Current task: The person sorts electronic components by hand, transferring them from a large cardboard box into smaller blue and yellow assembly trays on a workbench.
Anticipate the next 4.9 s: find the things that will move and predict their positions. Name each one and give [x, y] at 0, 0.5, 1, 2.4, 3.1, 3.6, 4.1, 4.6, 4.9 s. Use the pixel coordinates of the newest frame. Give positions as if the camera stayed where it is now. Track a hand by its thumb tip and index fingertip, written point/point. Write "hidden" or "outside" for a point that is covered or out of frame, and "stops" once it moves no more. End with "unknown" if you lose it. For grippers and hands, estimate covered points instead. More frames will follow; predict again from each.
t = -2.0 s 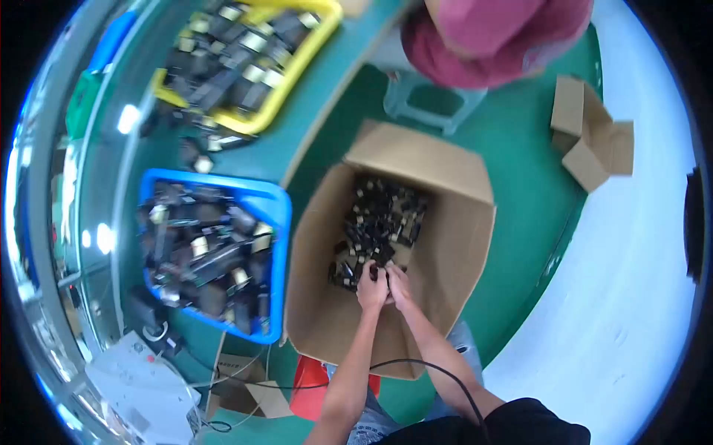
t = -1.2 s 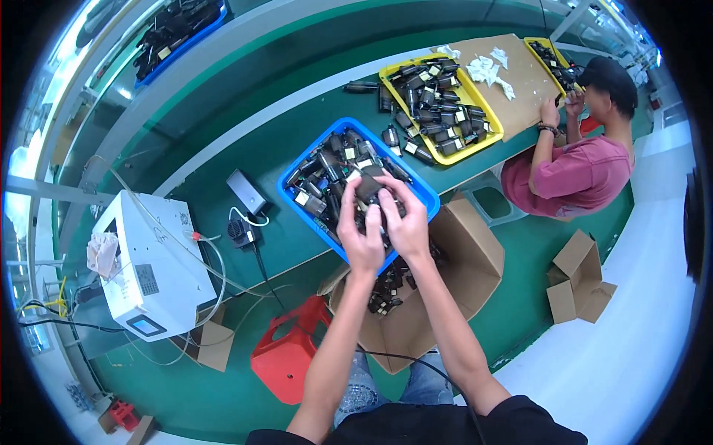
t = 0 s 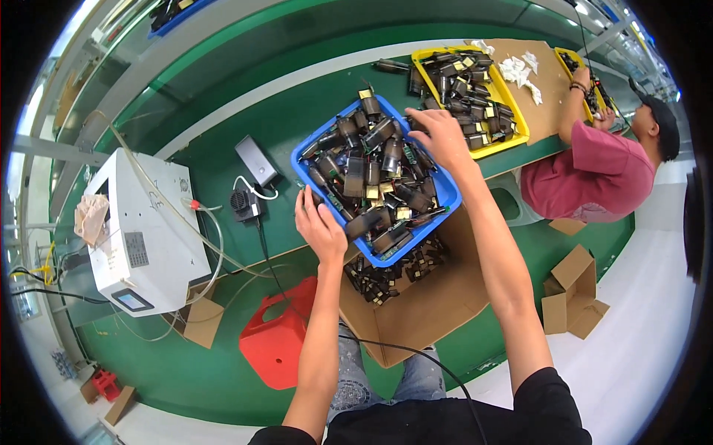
black component with circuit board: [315, 200] [304, 199] [331, 168] hidden hidden hidden hidden hidden hidden
left hand: [323, 205]/[308, 187] [313, 188]/[291, 177] [346, 164]/[338, 141] [338, 214]/[320, 190] [378, 263]/[364, 250] [347, 248]/[352, 243] [360, 283]/[355, 273] [424, 226]/[421, 210] [417, 239]/[415, 224]
right hand: [415, 134]/[412, 111] [437, 189]/[448, 169] [454, 199]/[458, 186] [436, 183]/[447, 160] [469, 276]/[480, 266] [431, 334]/[453, 316] [409, 306]/[410, 312] [449, 250]/[454, 257] [426, 242]/[435, 244]

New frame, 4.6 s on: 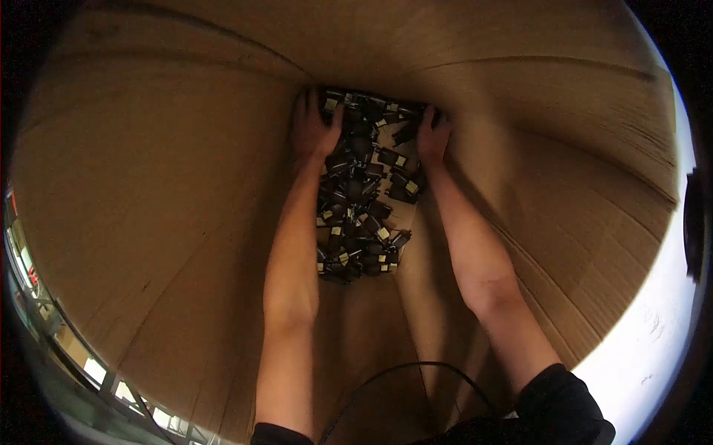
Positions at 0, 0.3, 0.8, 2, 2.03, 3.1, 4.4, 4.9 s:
second bunch of black components: hidden hidden [359, 223] [396, 247] [398, 257] hidden hidden hidden
third bunch of black components: hidden hidden hidden hidden hidden outside [351, 251] [355, 253]
left hand: [340, 113]/[311, 93] [356, 135]/[333, 116] [328, 199]/[298, 190] [367, 251]/[368, 236] [377, 258]/[378, 238] unknown
right hand: [425, 109]/[443, 108] [374, 130]/[393, 115] [385, 168]/[407, 156] [398, 242]/[393, 219] [410, 246]/[405, 219] unknown

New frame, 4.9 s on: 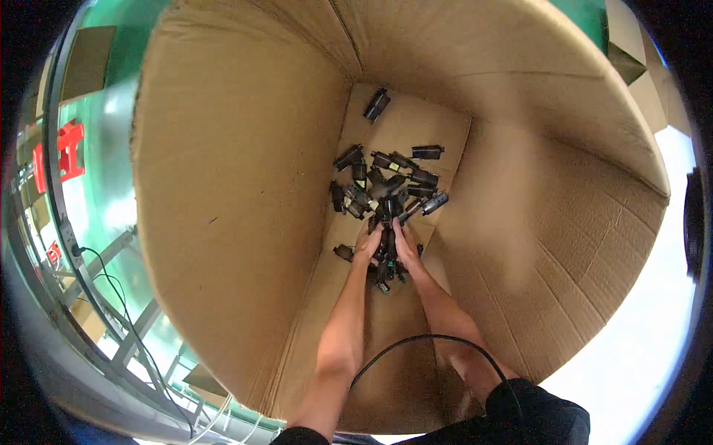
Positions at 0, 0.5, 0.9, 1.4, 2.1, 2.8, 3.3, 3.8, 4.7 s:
third bunch of black components: [387, 236] [385, 220] [426, 371] hidden hidden hidden hidden hidden hidden
left hand: [384, 219]/[371, 223] [369, 233]/[368, 222] outside/[344, 305] unknown

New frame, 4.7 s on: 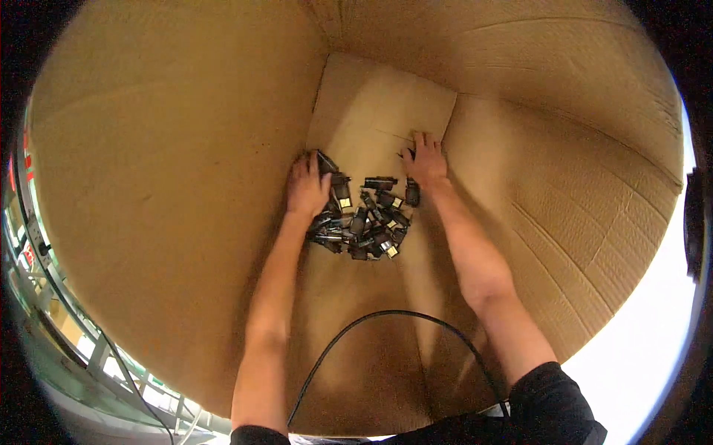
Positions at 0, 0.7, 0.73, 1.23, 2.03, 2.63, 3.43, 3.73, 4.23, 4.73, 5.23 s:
left hand: [326, 174]/[311, 155] [340, 193]/[320, 167] [339, 193]/[315, 167] [349, 226]/[326, 209] [337, 234]/[345, 228] unknown
right hand: [407, 150]/[419, 135] [391, 203]/[397, 195] [390, 205]/[397, 195] [372, 224]/[383, 220] [377, 229]/[375, 210] unknown

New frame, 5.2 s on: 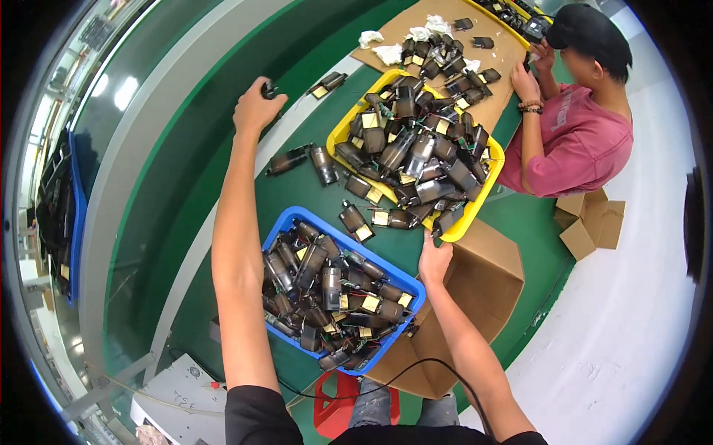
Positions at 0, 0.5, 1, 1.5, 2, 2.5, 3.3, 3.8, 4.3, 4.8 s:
fifth bunch of black components: [411, 306] [411, 306] [411, 306] [408, 291] [397, 313] [398, 319] [406, 328] [465, 324] [440, 187] [347, 173]
black component with yellow label: [328, 85] [352, 79] hidden hidden hidden hidden hidden hidden hidden hidden
left hand: [285, 97]/[268, 84] [361, 78]/[338, 63] [455, 283]/[450, 272] [403, 278]/[401, 265] [398, 302]/[397, 296] [389, 299]/[380, 289] [404, 314]/[396, 314] [457, 310]/[452, 303] [405, 165]/[401, 143] [323, 152]/[316, 130]
right hand: [425, 228]/[436, 235] [415, 236]/[423, 238] [423, 253]/[418, 250] [423, 287]/[434, 282] [402, 304]/[407, 293] [414, 314]/[424, 311] [413, 318]/[410, 319] [472, 314]/[469, 307] [469, 183]/[465, 153] [365, 194]/[354, 145]

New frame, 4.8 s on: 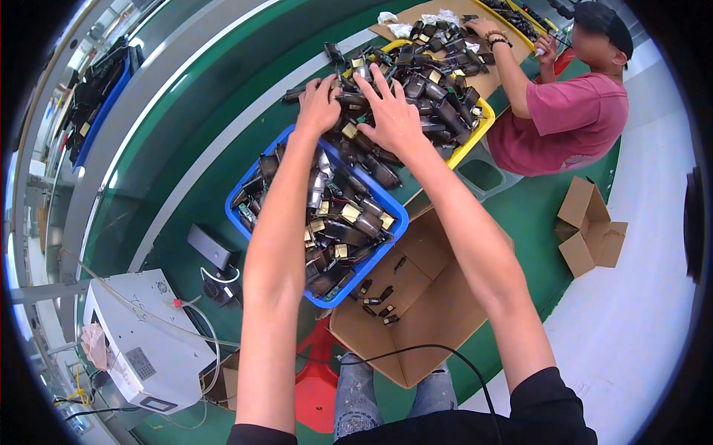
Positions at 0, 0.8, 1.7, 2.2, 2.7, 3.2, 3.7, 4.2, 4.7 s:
fifth bunch of black components: [351, 102] [367, 112] stops
small bunch of black components: [377, 303] [377, 303] [375, 310] [394, 318] [383, 313] [383, 316] [381, 315] [380, 305] [455, 310]
left hand: [335, 90]/[332, 74] [379, 203]/[380, 199] [368, 309]/[371, 301] [370, 296]/[357, 291] [383, 316]/[381, 304] [382, 318]/[375, 304] [379, 312]/[375, 305] [383, 302]/[379, 300] [449, 303]/[446, 289]
right hand: [364, 122]/[359, 73] [448, 257]/[449, 261] [383, 290]/[389, 284] [391, 319]/[404, 326] [395, 307]/[399, 307] [400, 314]/[404, 308] [379, 310]/[384, 310] [389, 299]/[387, 301] [456, 301]/[455, 293]

